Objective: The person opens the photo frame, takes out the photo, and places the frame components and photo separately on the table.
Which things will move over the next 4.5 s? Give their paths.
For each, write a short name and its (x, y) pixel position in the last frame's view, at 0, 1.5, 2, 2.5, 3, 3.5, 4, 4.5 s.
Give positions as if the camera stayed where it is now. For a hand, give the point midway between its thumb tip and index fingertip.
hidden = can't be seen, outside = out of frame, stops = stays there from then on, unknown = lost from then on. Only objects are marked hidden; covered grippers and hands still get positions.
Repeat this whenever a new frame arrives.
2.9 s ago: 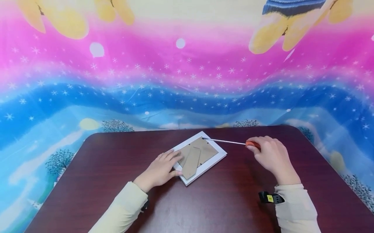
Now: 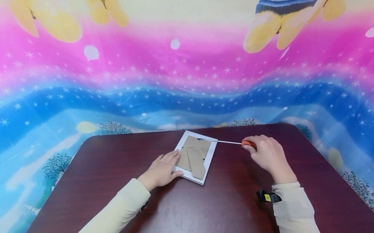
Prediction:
orange-handled screwdriver: (240, 144) (240, 144) (236, 144) (229, 148) (222, 153) (221, 153) (220, 153) (218, 147)
left hand: (184, 164) (194, 169) (190, 165) (189, 167) stops
right hand: (247, 145) (247, 145) (242, 146) (235, 150) (227, 153) (226, 153) (226, 152) (225, 146)

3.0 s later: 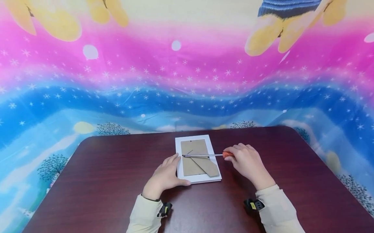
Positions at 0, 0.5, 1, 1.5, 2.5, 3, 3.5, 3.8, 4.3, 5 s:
orange-handled screwdriver: (221, 155) (220, 155) (220, 155) (218, 149) (201, 138) (204, 137) (210, 139) (208, 138) (195, 136) (186, 127)
right hand: (227, 155) (226, 156) (226, 155) (225, 148) (210, 133) (212, 133) (222, 136) (220, 133) (205, 127) (187, 130)

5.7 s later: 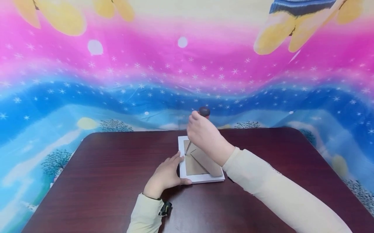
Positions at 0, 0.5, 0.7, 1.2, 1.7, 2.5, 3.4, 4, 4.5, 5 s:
orange-handled screwdriver: (193, 136) (211, 137) (216, 142) (221, 150) (223, 154) (227, 153) (243, 146) stops
right hand: (200, 128) (220, 135) (226, 142) (231, 150) (230, 155) (234, 155) (251, 148) (254, 147) (252, 148) (251, 149)

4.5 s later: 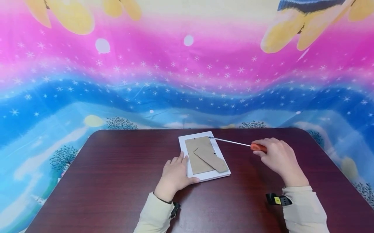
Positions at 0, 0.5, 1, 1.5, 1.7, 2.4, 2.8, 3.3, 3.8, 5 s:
left hand: (195, 168) (196, 167) (189, 162) (190, 164) (190, 164) (193, 169) (192, 167) (189, 162) (188, 165) (193, 172)

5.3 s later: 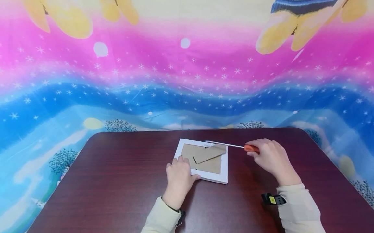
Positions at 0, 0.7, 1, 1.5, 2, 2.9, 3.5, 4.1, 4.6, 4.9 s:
orange-handled screwdriver: (243, 148) (243, 148) (243, 148) (242, 148) (239, 150) (226, 159) (225, 158) (223, 156) (223, 154) (219, 149)
left hand: (195, 174) (186, 163) (185, 164) (190, 167) stops

